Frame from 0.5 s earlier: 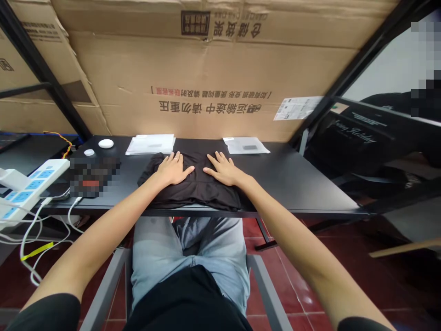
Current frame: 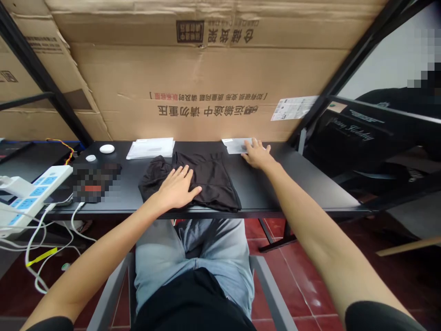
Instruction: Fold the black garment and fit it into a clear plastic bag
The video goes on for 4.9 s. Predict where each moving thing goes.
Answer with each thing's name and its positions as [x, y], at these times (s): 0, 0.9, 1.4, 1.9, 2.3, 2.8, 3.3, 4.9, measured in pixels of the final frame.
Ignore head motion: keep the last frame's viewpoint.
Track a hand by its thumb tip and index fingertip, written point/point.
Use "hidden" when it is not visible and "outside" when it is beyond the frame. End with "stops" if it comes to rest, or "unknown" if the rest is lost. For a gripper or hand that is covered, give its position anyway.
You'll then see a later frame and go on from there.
clear plastic bag: [239, 145] [193, 166] [199, 167] [195, 168] [196, 169] [202, 170] [207, 169] [154, 145]
left hand: [200, 185]/[193, 169] [185, 175]/[183, 170] [189, 178]/[189, 181] [222, 182]/[221, 180] [212, 177]/[210, 179] [177, 180]/[176, 178] [191, 165]/[187, 167] [140, 141]/[136, 145]
right hand: [242, 153]/[245, 141] [203, 172]/[201, 171] [222, 177]/[213, 174] [227, 178]/[227, 182] [229, 178]/[227, 183] [232, 177]/[230, 182] [224, 181]/[225, 178] [225, 171]/[219, 165]

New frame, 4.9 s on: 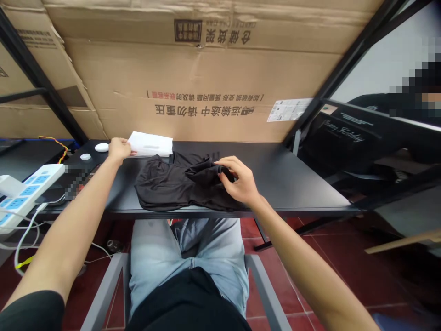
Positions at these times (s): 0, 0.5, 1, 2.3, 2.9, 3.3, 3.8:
black garment: [209, 171] [208, 172] [214, 176] [181, 170] [182, 169] [182, 168] [187, 190]
left hand: [137, 139]/[132, 144] [171, 150]/[169, 146] [211, 172]/[215, 171] [140, 170]/[136, 157] [146, 159]/[146, 156] [139, 163]/[141, 159] [147, 190]/[148, 187]
right hand: [221, 170]/[215, 165] [226, 172]/[218, 173] [225, 178]/[221, 180] [217, 174]/[223, 177] [220, 162]/[218, 158] [227, 157]/[225, 155] [233, 205]/[225, 195]

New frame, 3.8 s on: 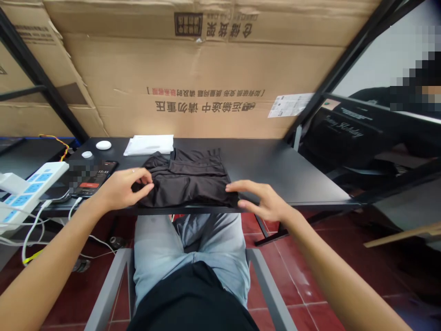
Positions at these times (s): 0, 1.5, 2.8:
left hand: [149, 186]/[151, 183] [169, 177]/[167, 164] [168, 178]/[167, 166]
right hand: [235, 200]/[227, 190] [208, 179]/[211, 164] [214, 177]/[211, 169]

